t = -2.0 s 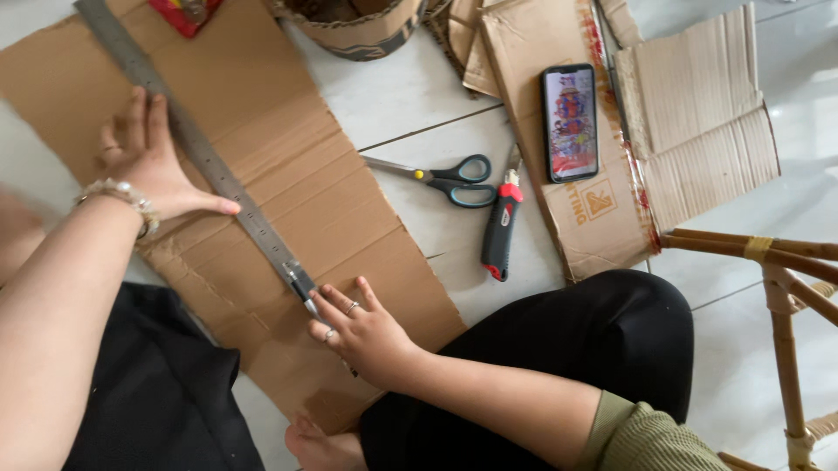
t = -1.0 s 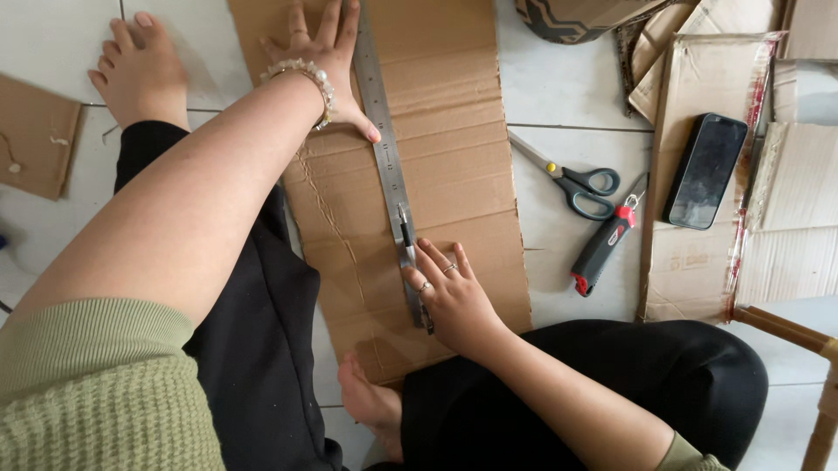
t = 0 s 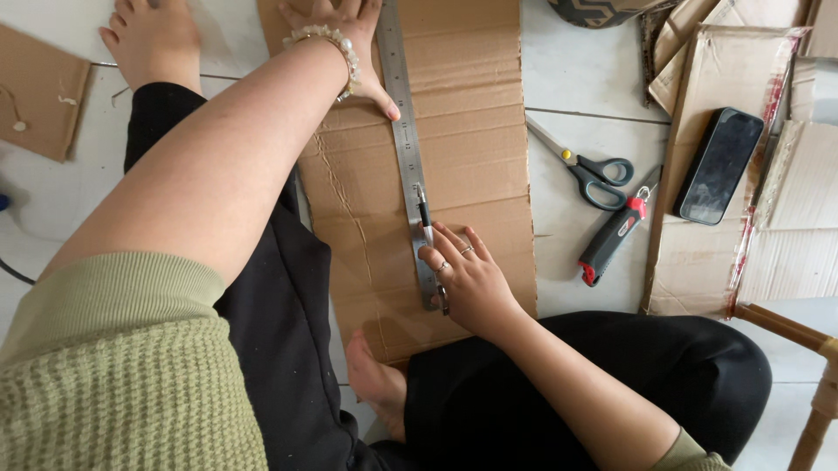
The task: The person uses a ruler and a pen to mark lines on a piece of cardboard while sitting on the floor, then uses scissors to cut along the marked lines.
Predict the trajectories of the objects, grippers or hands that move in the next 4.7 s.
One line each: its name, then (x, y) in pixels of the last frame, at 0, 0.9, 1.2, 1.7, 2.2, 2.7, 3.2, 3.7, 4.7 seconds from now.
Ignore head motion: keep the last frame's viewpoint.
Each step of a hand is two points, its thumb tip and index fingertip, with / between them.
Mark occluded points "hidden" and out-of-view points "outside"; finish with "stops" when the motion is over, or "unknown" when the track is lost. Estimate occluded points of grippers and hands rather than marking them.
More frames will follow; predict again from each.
steel ruler: (402, 118) (401, 111) (398, 100) (401, 109) (408, 120) (408, 125) (409, 123) (408, 121) (405, 109)
black and clear pen: (429, 241) outside outside (480, 176) (474, 284) (429, 316) (429, 319) (430, 320) (493, 239)
left hand: (397, 132)/outside (405, 133)/outside (401, 134)/outside (405, 133)/outside (403, 132)/outside (406, 131)/(380, 30) (403, 127)/(382, 22) (406, 132)/outside (401, 134)/outside
right hand: (446, 303)/(424, 262) (404, 1)/outside outside (449, 224)/(472, 159) (475, 296)/(463, 295) (429, 351)/(422, 328) (424, 372)/(424, 331) (426, 374)/(425, 334) (488, 246)/(477, 255)

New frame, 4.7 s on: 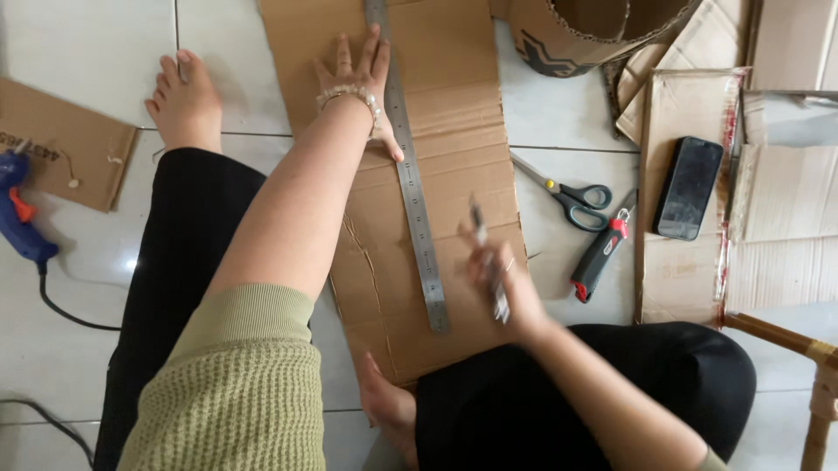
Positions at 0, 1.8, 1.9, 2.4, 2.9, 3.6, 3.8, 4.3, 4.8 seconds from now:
steel ruler: (403, 150) (404, 124) (399, 120) (404, 155) (406, 157) (407, 162) (408, 162) (405, 159) (403, 153)
black and clear pen: (488, 259) (427, 254) (425, 265) (439, 341) (450, 356) (444, 357) (445, 356) (498, 133) outside
left hand: (401, 172)/(384, 48) (407, 171)/(390, 46) (405, 171)/(387, 47) (403, 172)/(386, 60) (406, 168)/(365, 123) (401, 165)/(375, 93) (405, 168)/(384, 85) (401, 169)/(384, 44) (402, 175)/(388, 52)
right hand: (484, 266)/(475, 275) (411, 283)/(419, 249) (403, 294)/(420, 281) (432, 363)/(435, 355) (438, 382)/(442, 374) (435, 383)/(439, 374) (434, 383)/(440, 373) (494, 130)/(479, 133) outside

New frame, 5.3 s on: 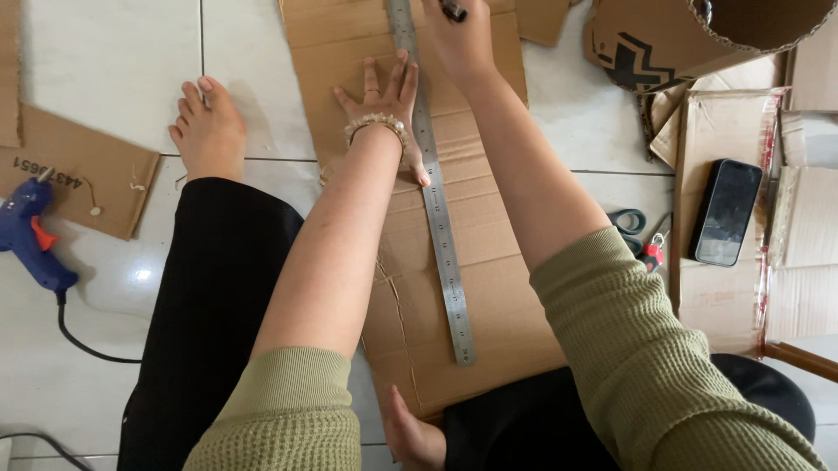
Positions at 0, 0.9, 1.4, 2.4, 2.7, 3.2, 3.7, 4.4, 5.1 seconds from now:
steel ruler: (429, 177) (431, 177) (429, 169) (438, 229) (431, 221) (432, 219) (434, 228) (437, 228) (441, 233)
black and clear pen: (448, 7) (463, 162) (485, 238) (471, 325) (552, 331) (477, 217) (469, 236) (499, 373) (476, 344)
left hand: (428, 198)/(414, 70) (428, 196)/(412, 69) (428, 196)/(413, 69) (453, 291)/(421, 191) (456, 291)/(419, 187) (453, 298)/(420, 195) (455, 300)/(420, 196) (451, 294)/(421, 192) (452, 283)/(443, 242)
right hand: outside/(455, 16) (457, 165)/(448, 163) (467, 273)/(470, 232) (468, 357)/(456, 318) (523, 339)/(524, 332) (475, 228)/(469, 214) (468, 246)/(462, 232) (499, 381)/(492, 367) (454, 391)/(466, 382)

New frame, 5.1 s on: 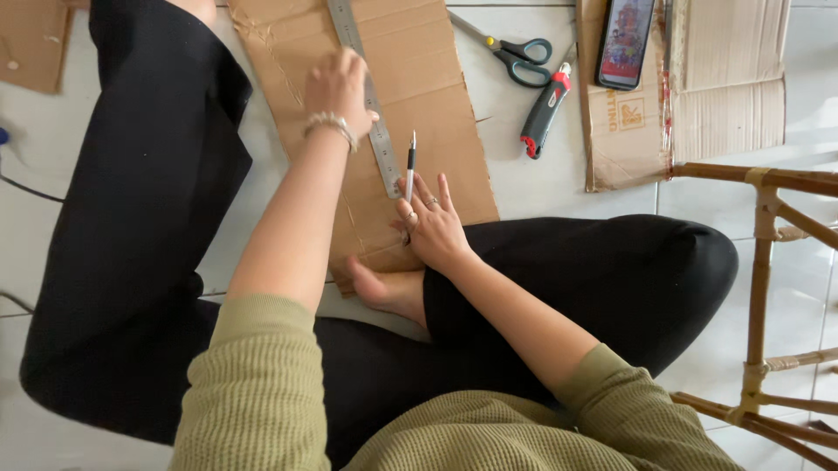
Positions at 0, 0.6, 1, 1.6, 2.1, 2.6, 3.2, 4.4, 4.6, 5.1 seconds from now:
steel ruler: (359, 63) (352, 55) (355, 66) (358, 74) (364, 81) (368, 87) (378, 148) (384, 158) stops
black and clear pen: (410, 181) (434, 172) (419, 176) (431, 219) (473, 171) (445, 133) (451, 130) stops
left hand: (381, 123)/(364, 76) (395, 188)/(371, 94) (397, 186)/(370, 93) (396, 188)/(372, 94) (401, 189)/(376, 94) (402, 192)/(377, 94) (422, 270)/(397, 187) (427, 275)/(398, 189) stops
right hand: (395, 229)/(403, 216) (427, 213)/(422, 183) (420, 193)/(416, 175) (430, 230)/(426, 216) (441, 236)/(471, 163) (433, 212)/(437, 129) stops

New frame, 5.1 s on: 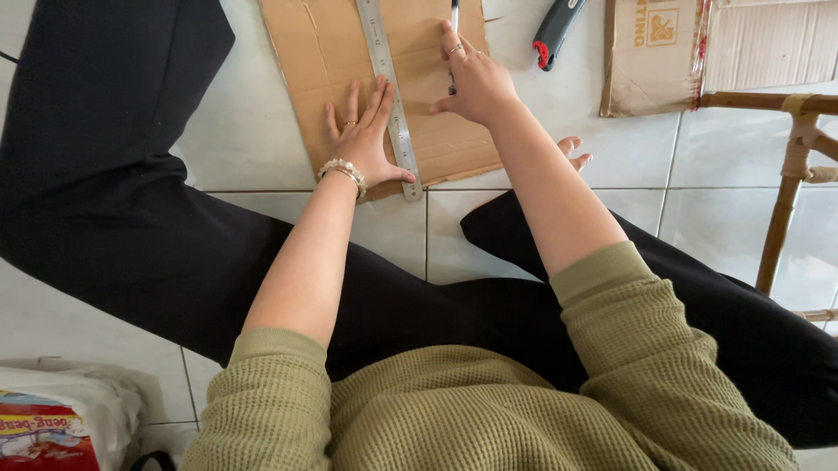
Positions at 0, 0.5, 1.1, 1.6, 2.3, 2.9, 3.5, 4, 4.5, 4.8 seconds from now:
steel ruler: (378, 52) (377, 54) (378, 56) (374, 61) (370, 59) (340, 44) (304, 22) outside stops
black and clear pen: (453, 29) (591, 37) (427, 125) (424, 133) (488, 173) (464, 168) (556, 122) (590, 126) outside (712, 190)
small pen cap: hidden hidden hidden hidden hidden hidden hidden (516, 147) (512, 205) (512, 193)
left hand: (418, 191)/(392, 91) (416, 189)/(389, 90) (419, 187)/(391, 89) (418, 188)/(391, 90) (412, 187)/(387, 88) (387, 171)/(356, 80) (354, 107)/(309, 62) (490, 147)/(462, 148) (526, 227)/(522, 224) (523, 214)/(523, 198)
right hand: (426, 120)/(444, 20) (581, 29)/(565, 26) (426, 152)/(423, 128) (425, 157)/(422, 139) (491, 185)/(484, 175) (464, 191)/(458, 169) (548, 135)/(548, 125) (538, 139)/(525, 130) outside/(822, 91) outside/(686, 197)

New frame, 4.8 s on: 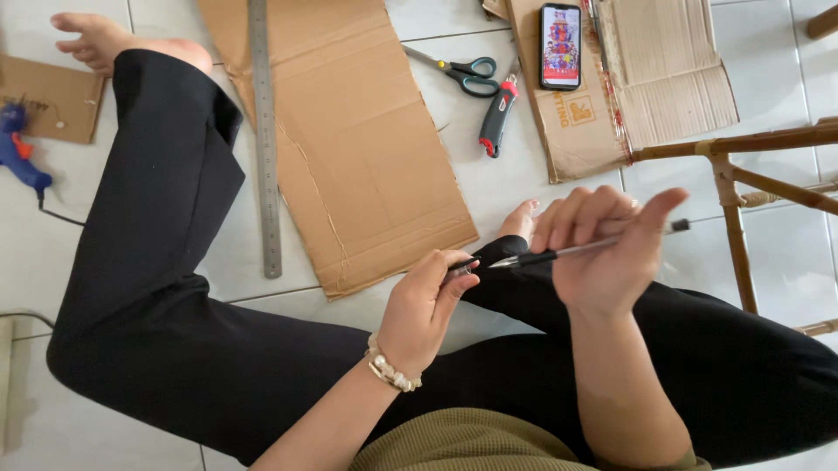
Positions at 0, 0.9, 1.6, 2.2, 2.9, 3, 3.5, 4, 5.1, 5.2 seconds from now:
steel ruler: (264, 137) (255, 65) (149, 34) (156, 20) stops
black and clear pen: (589, 245) (537, 157) hidden hidden (542, 186) stops
long brown cardboard sheet: (330, 98) (330, 98) (327, 90) (328, 89) (306, 36) (308, 45) (313, 68) (304, 75) (332, 101) (335, 103)
dark-handled scissors: (453, 71) (453, 71) (449, 71) (489, 130) (475, 182) (459, 196) (414, 214) (398, 211) (383, 198) (382, 202)
left hand: (472, 284)/(474, 270) (298, 177)/(288, 155) (349, 209)/(287, 194) (342, 227)/(287, 230) (322, 196)/(291, 206) (339, 209)/(334, 219) (328, 195)/(329, 199) (308, 186)/(309, 194) (351, 172)/(346, 181) (355, 172)/(352, 182)
right hand: (684, 209)/(583, 251) (514, 167)/(543, 164) (479, 108)/(489, 94) (480, 148)/(488, 154) (459, 226)/(467, 214) (440, 252)/(455, 237) (418, 277)/(429, 265) (408, 267)/(415, 261) (388, 235)/(413, 257) (390, 237)/(415, 260)

